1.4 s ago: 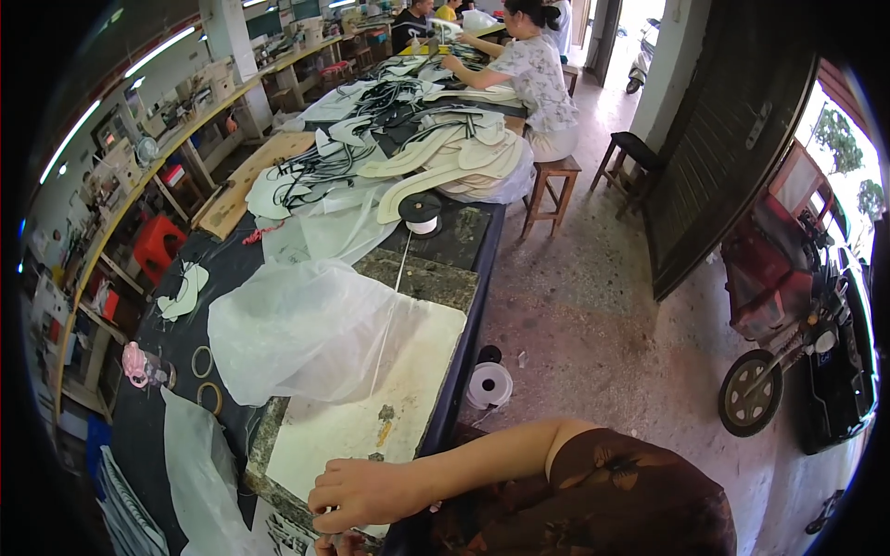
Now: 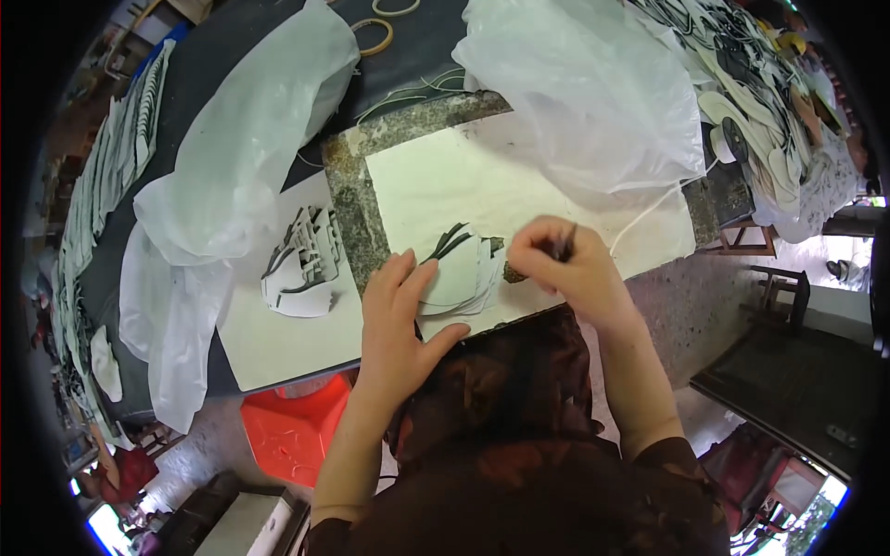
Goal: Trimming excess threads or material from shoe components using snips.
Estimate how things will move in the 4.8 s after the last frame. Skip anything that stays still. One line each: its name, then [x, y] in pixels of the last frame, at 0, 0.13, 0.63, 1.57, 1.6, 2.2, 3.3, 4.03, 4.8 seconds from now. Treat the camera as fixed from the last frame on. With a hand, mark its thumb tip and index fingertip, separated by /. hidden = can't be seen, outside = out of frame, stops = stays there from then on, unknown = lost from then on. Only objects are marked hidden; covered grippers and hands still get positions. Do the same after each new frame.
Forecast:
dark thread snips: [563, 243] [542, 209] [486, 208] [507, 214] [508, 213] [520, 222] [521, 221] [566, 250] [521, 290]
stack of pale shoe pieces with black trim: [456, 271] [463, 270] [475, 285] [481, 276] [481, 275] [488, 282] [501, 272] [473, 278] [472, 284]
thin white tape strip: [640, 220] [640, 218] [640, 197] [634, 195] [634, 194] [627, 193] hidden [595, 198] [594, 221]
left hand: [456, 328]/[424, 265] [470, 321]/[438, 253] [480, 327]/[469, 266] [475, 315]/[485, 260] [475, 314]/[484, 259] [483, 316]/[488, 265] [494, 314]/[493, 282] [465, 325]/[474, 303] [470, 325]/[475, 302]
right hand: [512, 262]/[512, 265] [501, 220]/[500, 223] [462, 232]/[470, 235] [487, 227]/[491, 221] [488, 227]/[492, 222] [491, 236]/[492, 234] [498, 230]/[497, 226] [517, 261]/[521, 259] [500, 289]/[507, 286]

